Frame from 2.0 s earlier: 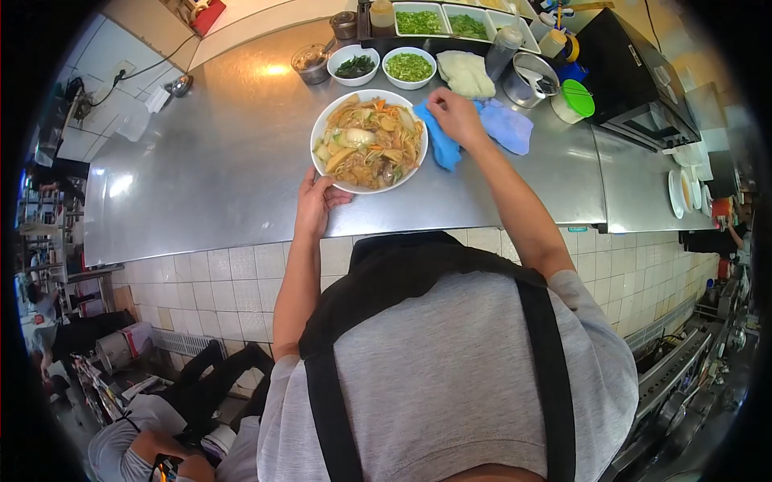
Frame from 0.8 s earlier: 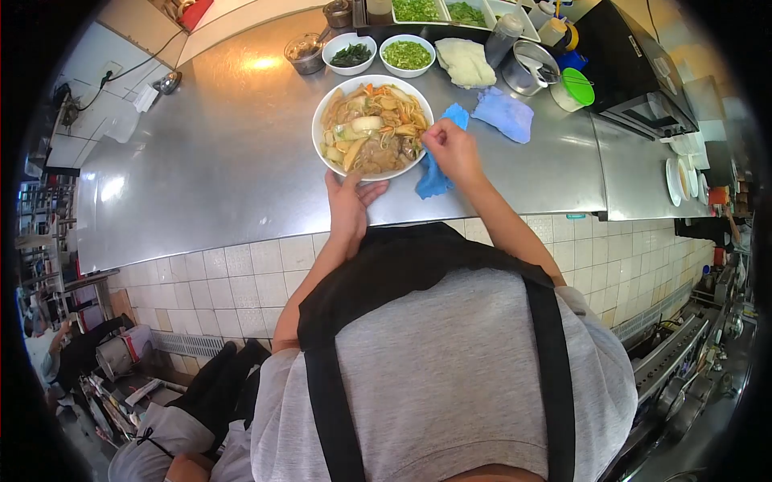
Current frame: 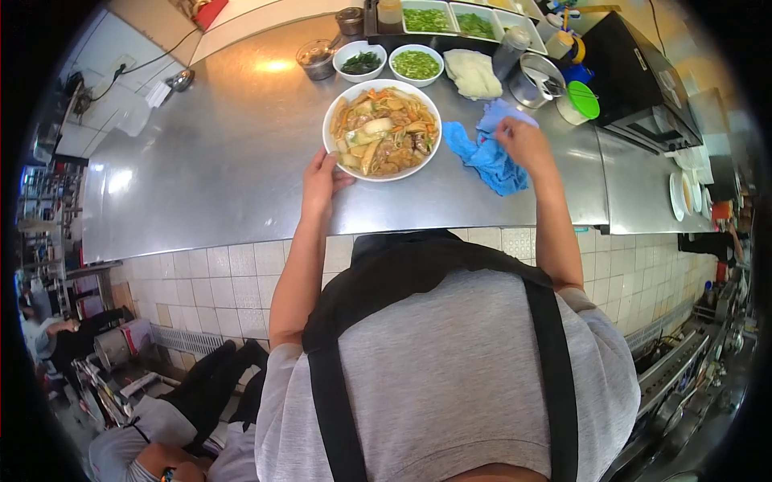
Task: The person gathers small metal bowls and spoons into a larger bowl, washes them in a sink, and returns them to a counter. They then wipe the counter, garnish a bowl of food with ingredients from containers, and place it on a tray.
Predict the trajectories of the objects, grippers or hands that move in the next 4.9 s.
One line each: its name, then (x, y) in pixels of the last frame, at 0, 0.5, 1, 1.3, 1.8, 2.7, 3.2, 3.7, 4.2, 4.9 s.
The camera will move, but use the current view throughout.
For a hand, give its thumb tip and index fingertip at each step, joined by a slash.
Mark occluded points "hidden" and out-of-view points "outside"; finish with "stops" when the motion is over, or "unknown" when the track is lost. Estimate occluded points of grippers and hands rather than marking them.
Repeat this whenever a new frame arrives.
white bowl of stir-fried noodles: (382, 130) (382, 135) (385, 153) (384, 153) (378, 129) (381, 128) (380, 128) (381, 130) (405, 164) (361, 142)
bright blue cloth: (490, 160) (471, 146) (450, 130) (455, 135) (423, 204) (437, 174) (446, 134) (460, 179) (465, 163) (471, 141)
left hand: (333, 153)/(336, 148) (333, 157)/(336, 146) (332, 143)/(341, 135) (329, 153)/(338, 143) (383, 195)/(381, 181) (358, 164)/(356, 157) (357, 166)/(354, 157) (357, 170)/(355, 156) (355, 209)/(362, 190) (342, 186)/(340, 172)
right hand: (505, 128)/(506, 123) (485, 121)/(484, 114) (414, 107)/(414, 101) (443, 126)/(444, 115) (437, 218)/(427, 207) (445, 199)/(433, 183) (447, 157)/(434, 141) (467, 208)/(452, 192) (428, 161)/(404, 145) (473, 83)/(469, 71)

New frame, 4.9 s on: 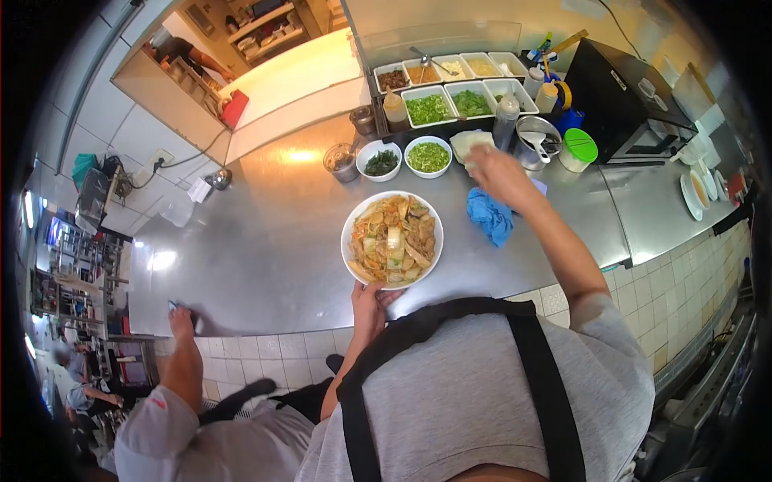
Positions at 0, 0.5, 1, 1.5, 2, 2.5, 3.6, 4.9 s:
white bowl of stir-fried noodles: (392, 240) (401, 233) (403, 231) (410, 222) stops
left hand: (381, 283)/(377, 269) (340, 282)/(334, 274) (359, 263)/(375, 261) (345, 252)/(353, 251) (309, 265)/(310, 261) (310, 265)/(312, 261) (310, 265)/(312, 261) (305, 265)/(300, 260)
right hand: (475, 172)/(471, 161) (433, 158)/(426, 153) (427, 150)/(423, 149) (402, 197)/(395, 197) (402, 196)/(408, 195) (406, 187)/(404, 187) (410, 182)/(408, 178) (385, 76)/(387, 73)

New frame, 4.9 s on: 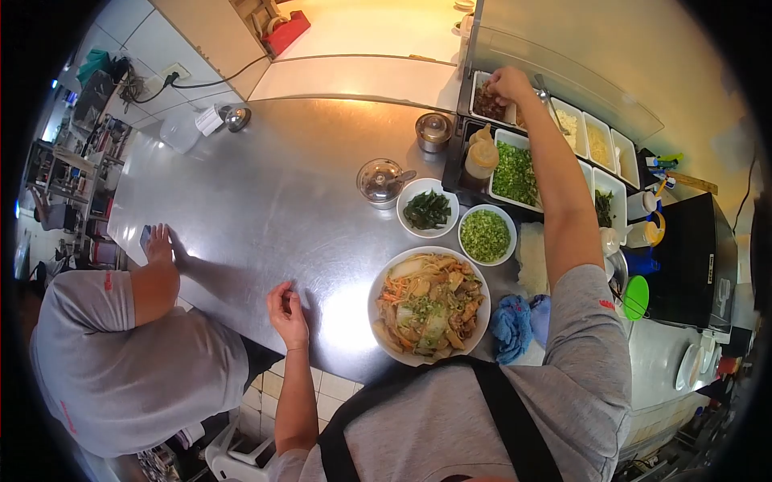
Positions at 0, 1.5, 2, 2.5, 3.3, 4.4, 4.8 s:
wooden clothespin: (422, 58) (422, 58) (422, 58) (425, 49) (353, 265) (461, 415) (460, 410)
left hand: (294, 295)/(290, 286) (299, 228)/(302, 217) (401, 73)/(403, 62) (421, 60)/(422, 57) (342, 274)/(353, 265) (386, 386)/(388, 367) (382, 397)/(385, 380)
right hand: (488, 90)/(491, 87) (455, 342)/(450, 331) (520, 341)/(532, 324) (522, 339)/(530, 330) (523, 351)/(535, 345) (458, 425)/(458, 416) (459, 419)/(459, 410)

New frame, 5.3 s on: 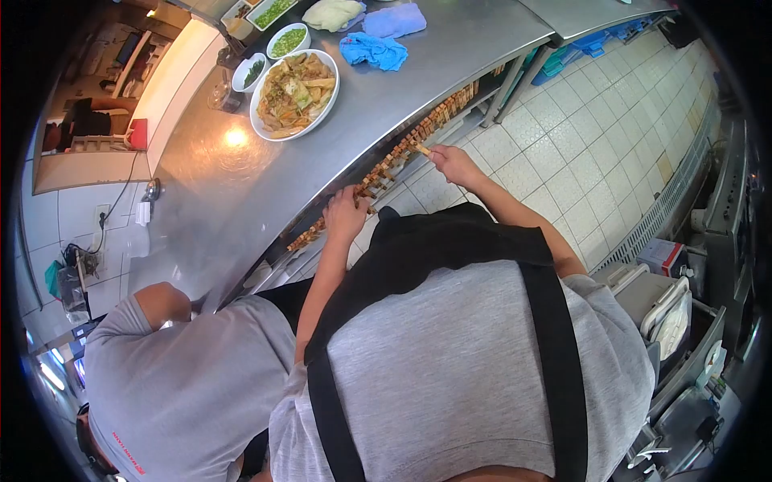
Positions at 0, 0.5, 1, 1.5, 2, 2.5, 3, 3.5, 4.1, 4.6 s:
white paper order ticket: hidden hidden hidden hidden hidden hidden hidden hidden (156, 101) (224, 175)
left hand: (365, 200)/(354, 189) (364, 202)/(356, 193) (361, 201)/(353, 190) (362, 203)/(353, 193) (359, 206)/(348, 188) (269, 172)/(274, 169) (248, 166)/(251, 166) (248, 168)/(249, 166) (179, 116)/(156, 122) (230, 181)/(216, 173)
right hand: (431, 155)/(430, 155) (431, 146)/(432, 153) (428, 146)/(424, 148) (428, 150)/(425, 152) (433, 157)/(430, 155) (334, 85)/(335, 93) unknown

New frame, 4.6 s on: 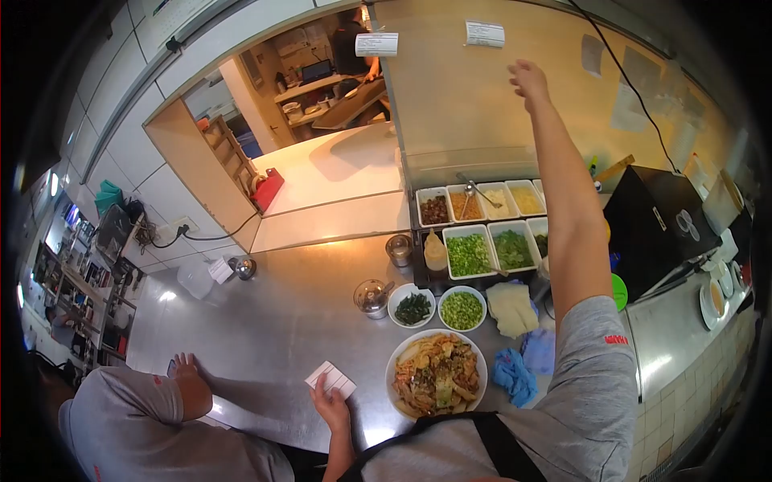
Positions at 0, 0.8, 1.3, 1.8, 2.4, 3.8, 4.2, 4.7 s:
white bowl of stir-fried noodles: (437, 376) (437, 376) (437, 376) (437, 376) (437, 376) (437, 376) (414, 381) (305, 344)
white paper order ticket: (330, 382) (326, 368) (313, 392) (287, 393) (237, 299) (216, 277) stops
white paper order ticket: (485, 34) (327, 228) (314, 351) (300, 379) (240, 296) (216, 277) stops
left hand: (333, 392)/(325, 376) (324, 378)/(321, 365) (317, 393)/(322, 383) (324, 409)/(322, 400) (248, 303)/(241, 294) (246, 302)/(235, 298) (339, 397)/(341, 385) (289, 372)/(283, 358)
right hand: (503, 65)/(508, 63) (346, 208)/(339, 203) (323, 342)/(323, 333) (314, 367)/(315, 360) (346, 361)/(344, 335) (485, 396)/(487, 388) (465, 387)/(462, 381) (393, 399)/(390, 379)

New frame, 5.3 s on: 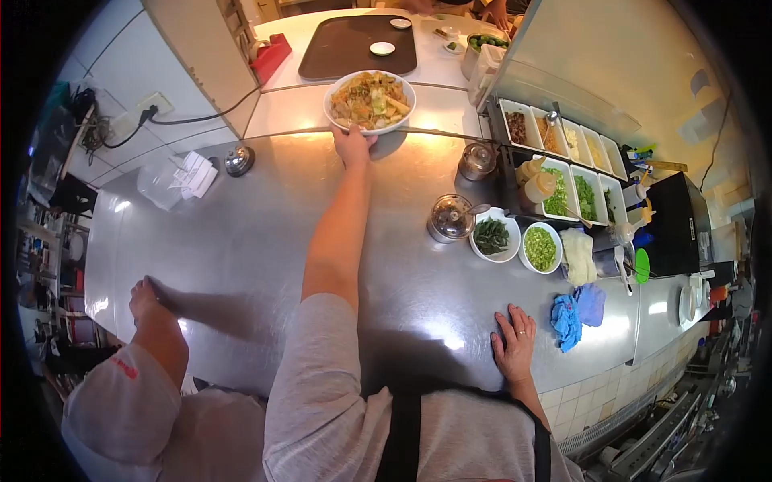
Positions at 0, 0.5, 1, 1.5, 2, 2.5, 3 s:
white bowl of stir-fried noodles: (369, 102) (381, 93) stops
left hand: (354, 125)/(340, 116) (375, 151)/(365, 130) (371, 235)/(372, 221) (367, 289)/(370, 276) stops
right hand: (496, 337)/(500, 317) (500, 340)/(505, 321) (502, 346)/(508, 331) stops

